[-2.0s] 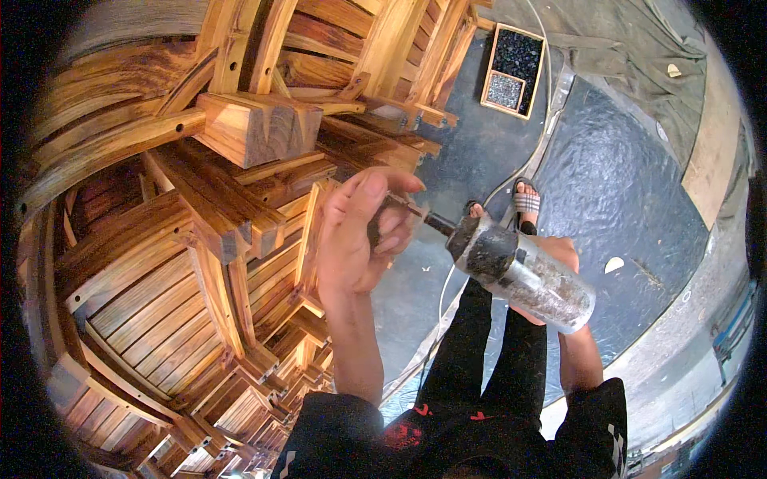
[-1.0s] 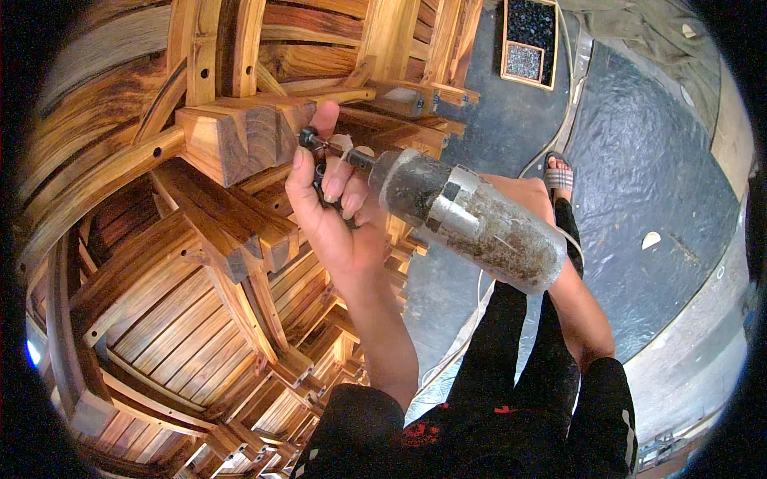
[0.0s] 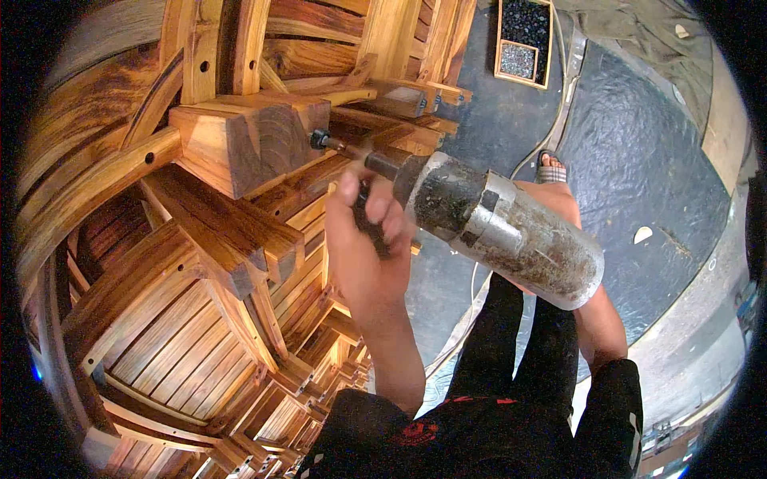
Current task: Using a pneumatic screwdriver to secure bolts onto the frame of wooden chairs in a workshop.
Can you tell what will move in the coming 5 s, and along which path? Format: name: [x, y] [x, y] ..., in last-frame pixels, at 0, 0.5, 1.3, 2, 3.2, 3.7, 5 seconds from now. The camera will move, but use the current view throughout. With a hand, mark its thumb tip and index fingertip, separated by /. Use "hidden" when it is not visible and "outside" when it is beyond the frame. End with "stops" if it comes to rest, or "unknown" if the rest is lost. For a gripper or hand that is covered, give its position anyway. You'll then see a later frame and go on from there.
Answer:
silver pneumatic screwdriver: [497, 225] [493, 218] [476, 209] [480, 202] [495, 209] [520, 264] [560, 250]
handful of black foot pads and screws: [369, 222] [374, 257] [346, 241] [346, 238] [342, 238] [327, 245] [374, 206]
left hand: [340, 179]/[364, 162] [356, 221]/[382, 212] [308, 205]/[341, 196] [296, 198]/[329, 187] [296, 198]/[339, 190] [280, 177]/[337, 180] [354, 159]/[381, 141]
right hand: [493, 246]/[493, 211] [495, 243]/[486, 206] [478, 254]/[459, 186] [478, 247]/[475, 204] [490, 249]/[501, 211] [501, 301]/[508, 253] [534, 268]/[544, 252]

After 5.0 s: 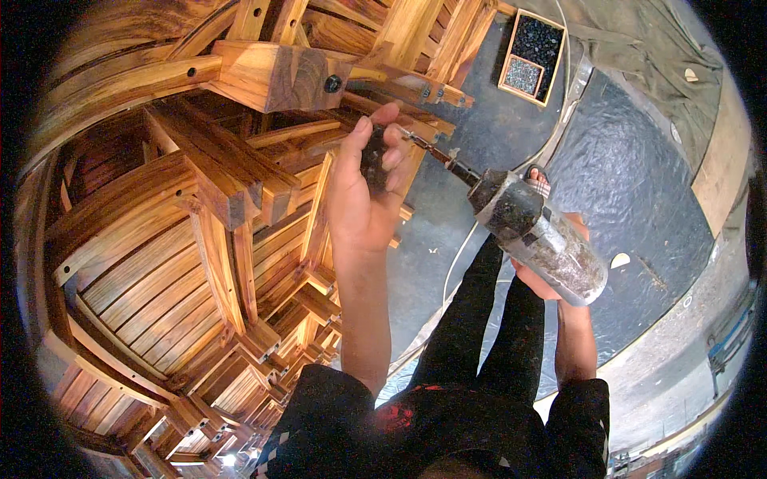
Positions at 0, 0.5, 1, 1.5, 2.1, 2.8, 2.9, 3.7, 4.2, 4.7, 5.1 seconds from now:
silver pneumatic screwdriver: [537, 237] [523, 243] [496, 226] [482, 197] [501, 192] [511, 203] [512, 203] [508, 196] [495, 194] [495, 192] [488, 182]
handful of black foot pads and screws: [374, 162] [386, 186] [350, 183] [341, 171] [340, 173] [373, 242] [382, 244] [190, 160] [196, 160] [300, 293] [397, 303]
left hand: [365, 117]/[390, 108] [368, 128]/[397, 133] [334, 106]/[366, 107] [292, 97]/[334, 65] [293, 99]/[327, 67] [368, 203]/[397, 177] [377, 213]/[404, 189] [169, 111]/[154, 94] [176, 119]/[158, 88] [294, 262]/[331, 220] [402, 279]/[436, 265]
right hand: [511, 251]/[522, 236] [509, 262]/[520, 235] [492, 241]/[497, 214] [477, 215]/[479, 188] [480, 199]/[482, 177] [492, 197]/[489, 175] [493, 196]/[488, 171] [490, 194]/[493, 177] [468, 222]/[487, 193] [472, 219]/[487, 182] [475, 229]/[473, 172]

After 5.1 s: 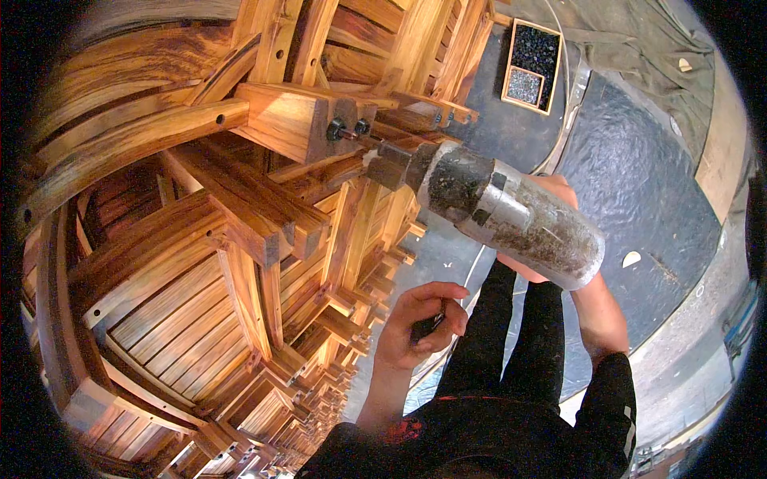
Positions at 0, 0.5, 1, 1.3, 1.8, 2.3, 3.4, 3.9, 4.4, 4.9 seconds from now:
silver pneumatic screwdriver: [506, 213] [550, 227] [569, 249] [562, 284] [564, 270] [504, 276] [506, 275] [518, 283] [509, 293] [504, 294]
handful of black foot pads and screws: [425, 327] [435, 254] [464, 241] [480, 255] [466, 260] [404, 250] [422, 265] [390, 293] [376, 285] [374, 282]
black foot pad with screw: [336, 129] [314, 109] [314, 109] [314, 109] [314, 109] hidden hidden hidden hidden hidden
left hand: [429, 305]/[460, 289] [432, 237]/[451, 204] [465, 221]/[488, 203] [488, 238]/[505, 223] [464, 234]/[474, 227] [400, 224]/[412, 218] [417, 226]/[434, 229] [375, 264]/[404, 246] [370, 264]/[386, 237] [362, 258]/[380, 250]
right hand: [495, 256]/[492, 205] [537, 237]/[535, 212] [552, 279]/[558, 265] [547, 306]/[553, 299] [548, 292]/[555, 273] [478, 301]/[486, 279] [482, 300]/[484, 273] [494, 302]/[484, 277] [484, 320]/[483, 292] [477, 315]/[480, 292]

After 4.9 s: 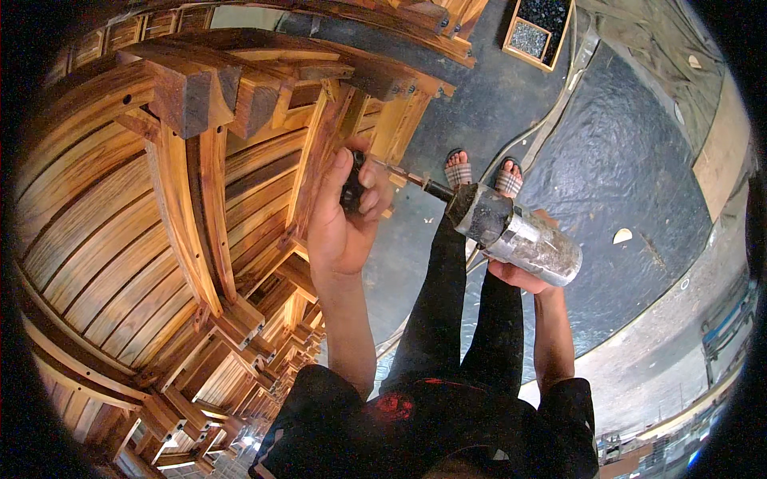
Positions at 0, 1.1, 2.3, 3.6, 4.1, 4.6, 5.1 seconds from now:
silver pneumatic screwdriver: [515, 235] [444, 225] [439, 216] [425, 209] [411, 204] [414, 197] [453, 219]
handful of black foot pads and screws: [351, 192] [311, 191] [333, 242] [311, 223] [289, 219] [283, 219] [300, 202]
black foot pad with screw: [356, 159] [299, 137] [285, 113] [278, 105] [272, 106] [275, 105] [270, 109]
small silver screw: hidden hidden hidden hidden hidden [280, 186] [294, 164]
left hand: [336, 154]/[363, 146] [269, 134]/[304, 124] [329, 208]/[351, 192] [297, 191]/[318, 190] [273, 179]/[296, 172] [258, 179]/[284, 175] [259, 153]/[290, 152]
right hand: [481, 261]/[486, 230] [442, 242]/[428, 205] [424, 229]/[426, 203] [408, 247]/[407, 199] [407, 238]/[416, 205] [412, 228]/[407, 195] [435, 250]/[436, 219]

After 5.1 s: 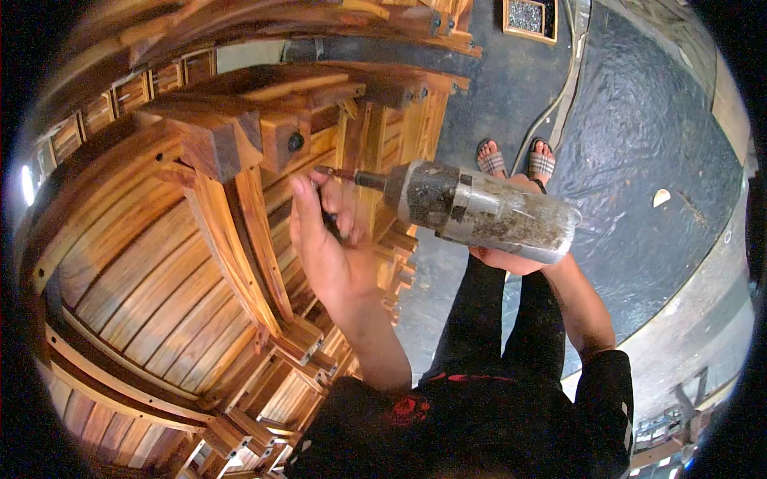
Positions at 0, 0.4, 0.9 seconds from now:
silver pneumatic screwdriver: [482, 212] [505, 214] [503, 210]
handful of black foot pads and screws: [332, 223] [347, 205] [361, 207]
small silver screw: [320, 188] [328, 170] [338, 146]
left hand: [285, 185]/[314, 178] [308, 151]/[343, 152] [319, 165]/[365, 135]
right hand: [469, 245]/[465, 216] [494, 256]/[482, 215] [484, 231]/[479, 203]

